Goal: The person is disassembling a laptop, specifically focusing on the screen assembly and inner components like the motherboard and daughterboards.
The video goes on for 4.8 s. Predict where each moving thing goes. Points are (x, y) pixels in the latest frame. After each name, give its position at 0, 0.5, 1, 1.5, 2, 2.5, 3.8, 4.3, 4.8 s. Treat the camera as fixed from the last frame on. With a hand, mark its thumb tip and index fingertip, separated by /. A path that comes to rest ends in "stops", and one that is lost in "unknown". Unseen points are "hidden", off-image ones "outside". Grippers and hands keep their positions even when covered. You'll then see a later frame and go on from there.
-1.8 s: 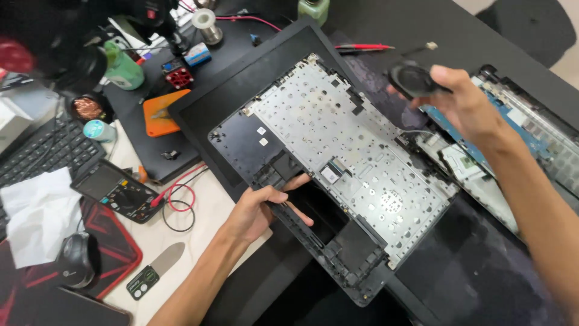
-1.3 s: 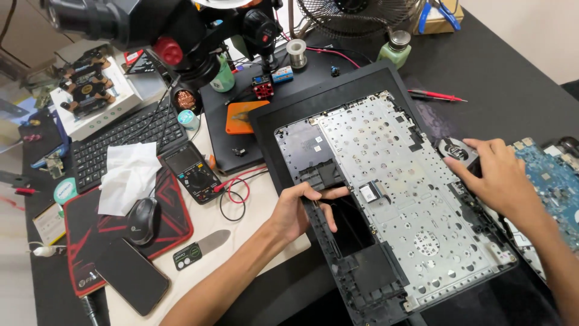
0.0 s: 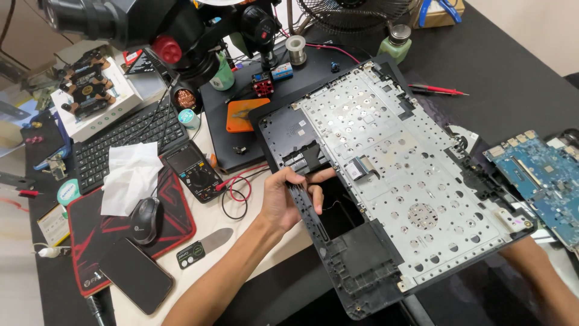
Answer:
laptop palmrest with silver keyboard backplate: (385, 181) (380, 180) (384, 176) (394, 186) (395, 190) (385, 175) (374, 180) (344, 143) (354, 136)
silver touchpad module with green circuit board: (535, 235) (535, 235) (535, 235) (524, 228) (527, 243) hidden (449, 197) (356, 151) (339, 175)
left hand: (298, 177)/(331, 176) (294, 166)/(328, 173) (320, 165)/(346, 174) (331, 168)/(360, 180) (320, 166)/(352, 175) (304, 166)/(325, 166) (314, 167)/(346, 171) (279, 140)/(329, 149) (277, 137)/(333, 141)
right hand: (493, 225)/(493, 209) (469, 242)/(463, 224) outside outside/(574, 244) (568, 269)/(576, 266) (569, 221)/(555, 214) (477, 215)/(455, 195) (368, 181)/(355, 154) (350, 183)/(353, 157)

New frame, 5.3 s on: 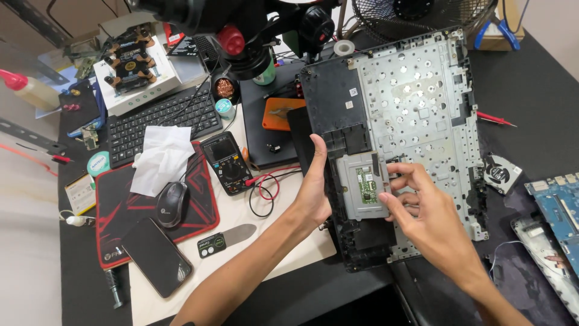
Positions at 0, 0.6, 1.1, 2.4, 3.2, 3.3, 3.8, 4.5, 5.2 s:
laptop palmrest with silver keyboard backplate: (394, 149) (394, 152) (392, 149) (400, 150) (396, 148) (394, 148) (394, 151) (391, 149) (385, 158)
silver touchpad module with green circuit board: (364, 186) (361, 186) (359, 186) (356, 189) (355, 186) (354, 186) (356, 186) (353, 185) (349, 184)
right hand: (382, 196)/(388, 171) (379, 198)/(385, 173) (379, 198)/(384, 174) (370, 201)/(380, 179) (373, 198)/(379, 168) (372, 198)/(378, 170) (374, 193)/(380, 170) (370, 194)/(373, 170) (424, 158)/(451, 132)

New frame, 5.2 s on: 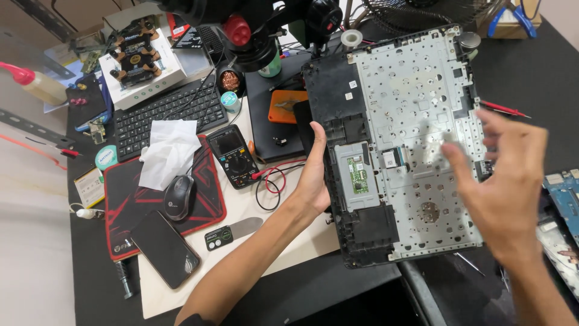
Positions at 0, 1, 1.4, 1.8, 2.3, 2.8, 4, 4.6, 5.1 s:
laptop palmrest with silver keyboard backplate: (395, 149) (408, 146) (404, 142) (405, 139) (411, 142) (411, 145) (460, 215) (413, 149) (396, 135)
silver touchpad module with green circuit board: (357, 176) (358, 166) (355, 165) (355, 164) (360, 163) (360, 168) (413, 216) (372, 167) (356, 146)
left hand: (313, 123)/(364, 127) (360, 162)/(361, 153) (359, 160)/(359, 153) (360, 159)/(359, 154) (363, 166)/(362, 158) (365, 171)/(366, 162) (407, 212)/(413, 214) (358, 164)/(362, 167) (344, 150)/(336, 128)
right hand: (437, 149)/(466, 123) (464, 144)/(456, 127) (461, 144)/(454, 122) (465, 142)/(458, 122) (471, 144)/(465, 121) (474, 149)/(469, 127) (519, 206)/(508, 195) (472, 133)/(469, 121) (439, 131)/(459, 104)

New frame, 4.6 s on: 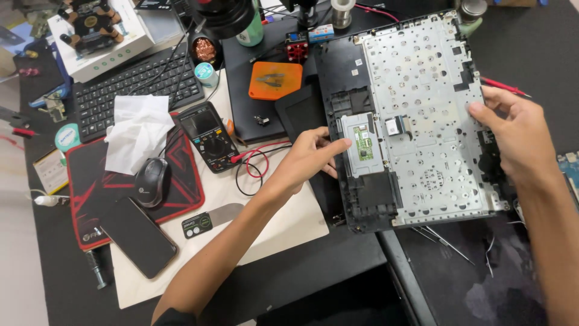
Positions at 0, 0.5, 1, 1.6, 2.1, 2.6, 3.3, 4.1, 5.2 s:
laptop palmrest with silver keyboard backplate: (407, 125) (390, 109) stops
silver touchpad module with green circuit board: (363, 144) (347, 122) stops
small magnet with a clump of screws: (261, 120) (261, 120) (261, 120) hidden hidden (357, 132) (372, 141) (365, 141) (363, 137)
left hand: (348, 141)/(352, 144) (334, 126)/(325, 101) (323, 133)/(323, 113) (252, 127)/(262, 107) (266, 115)/(269, 105) (356, 143)/(360, 129) (370, 150)/(368, 131) (362, 149)/(367, 135) (362, 146)/(364, 130)
right hand: (470, 107)/(467, 94) (435, 104)/(458, 74) (420, 121)/(443, 83) (401, 121)/(419, 82) (384, 142)/(387, 113) (377, 148)/(372, 129) (386, 148)/(380, 135) (378, 148)/(379, 132) (390, 142)/(391, 134)

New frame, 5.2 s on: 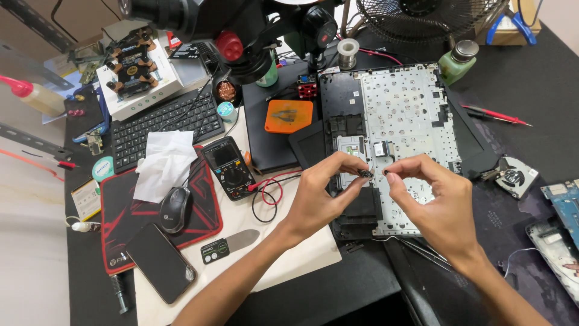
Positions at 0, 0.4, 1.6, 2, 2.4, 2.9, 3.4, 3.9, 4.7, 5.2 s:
small magnet with a clump of screws: (365, 173) (362, 173) (332, 147) (315, 149) (295, 152) (277, 154) stops
tiny screw: (385, 172) (385, 173) (386, 175) (382, 170) (369, 177) (372, 181) (376, 184) (361, 174) hidden hidden
left hand: (365, 182)/(365, 167) (362, 182)/(360, 166) (341, 158)/(334, 145) (282, 151)/(281, 142) (323, 163)/(317, 149) (370, 192)/(366, 183) (367, 186)/(368, 181) (354, 175)/(355, 172) (385, 200)/(385, 197) (422, 218)/(425, 214)
right hand: (391, 178)/(391, 170) (390, 179)/(388, 174) (389, 182)/(387, 176) (386, 178)/(384, 173) (375, 181)/(373, 179) (376, 185)/(374, 186) (389, 193)/(374, 180) (419, 190)/(417, 181) outside (522, 236)/(520, 235)

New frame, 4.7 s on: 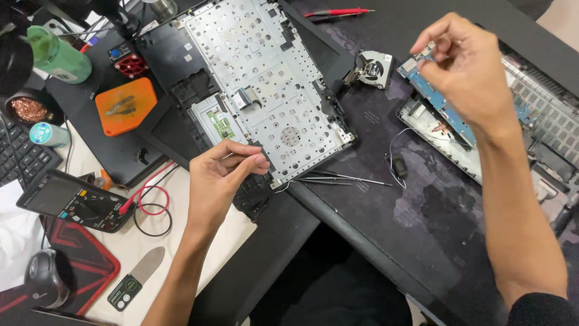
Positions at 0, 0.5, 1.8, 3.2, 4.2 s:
laptop palmrest with silver keyboard backplate: (249, 91) (249, 91) (265, 99) (240, 96) (240, 96)
precision screwdriver with dark blue handle: (344, 177) (344, 177) (344, 177) (308, 167) (285, 61)
left hand: (258, 157)/(258, 152) (300, 156)/(302, 149) (135, 145)/(149, 133) (177, 155)/(183, 148) (199, 116)/(209, 108)
right hand: (422, 66)/(423, 52) (383, 128)/(380, 130) (346, 62)/(349, 60) (313, 182)/(303, 162) (265, 75)/(269, 50)

